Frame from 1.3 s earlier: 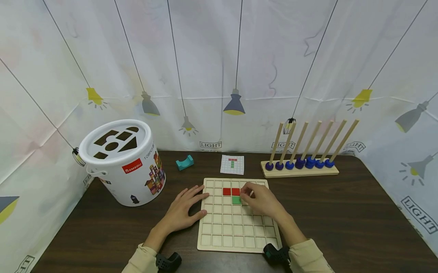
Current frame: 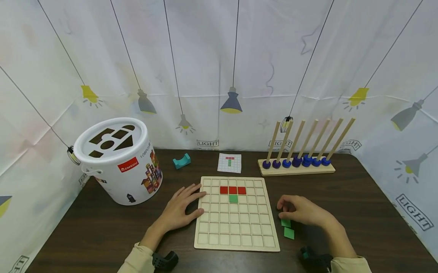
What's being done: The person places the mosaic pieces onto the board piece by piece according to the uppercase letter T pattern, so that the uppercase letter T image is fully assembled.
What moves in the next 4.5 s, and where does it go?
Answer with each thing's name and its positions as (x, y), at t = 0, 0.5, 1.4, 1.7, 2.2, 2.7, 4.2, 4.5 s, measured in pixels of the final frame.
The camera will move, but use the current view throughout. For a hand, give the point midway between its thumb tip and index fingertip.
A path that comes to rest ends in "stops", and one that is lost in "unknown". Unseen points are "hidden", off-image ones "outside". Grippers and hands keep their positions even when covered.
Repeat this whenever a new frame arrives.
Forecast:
green square tile: (286, 222) (284, 221) (286, 219) (285, 217) (283, 212) (279, 204) (251, 199) (245, 201)
right hand: (283, 209) (285, 216) (289, 215) (288, 212) (287, 207) (285, 198) (259, 195) (253, 196)

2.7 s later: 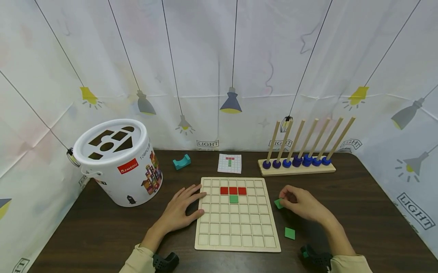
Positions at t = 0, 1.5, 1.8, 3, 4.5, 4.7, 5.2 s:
green square tile: (279, 204) (252, 200) (245, 202) (235, 208) stops
right hand: (285, 198) (260, 195) (254, 196) (244, 203) (243, 203) (244, 202) (251, 199)

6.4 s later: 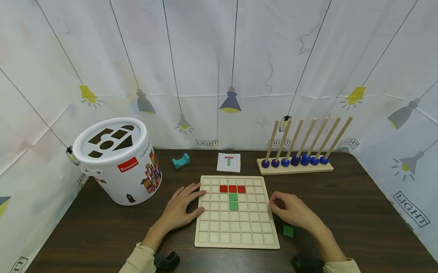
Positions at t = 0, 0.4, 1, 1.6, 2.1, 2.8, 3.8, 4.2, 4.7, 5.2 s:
green square tile: (288, 231) (288, 231) (287, 231) (288, 230) (288, 227) (281, 214) (264, 208) (259, 208) (251, 208) (244, 210)
right hand: (276, 205) (284, 215) (288, 225) (289, 226) (289, 223) (288, 209) (272, 203) (267, 203) (259, 203) (253, 204)

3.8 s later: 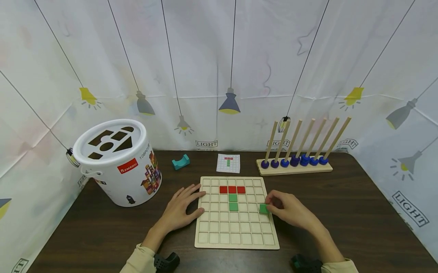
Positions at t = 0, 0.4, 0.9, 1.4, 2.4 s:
green square tile: (264, 209) (259, 208) (251, 209) (244, 210) (236, 215)
right hand: (271, 204) (266, 203) (259, 203) (252, 205) (244, 209)

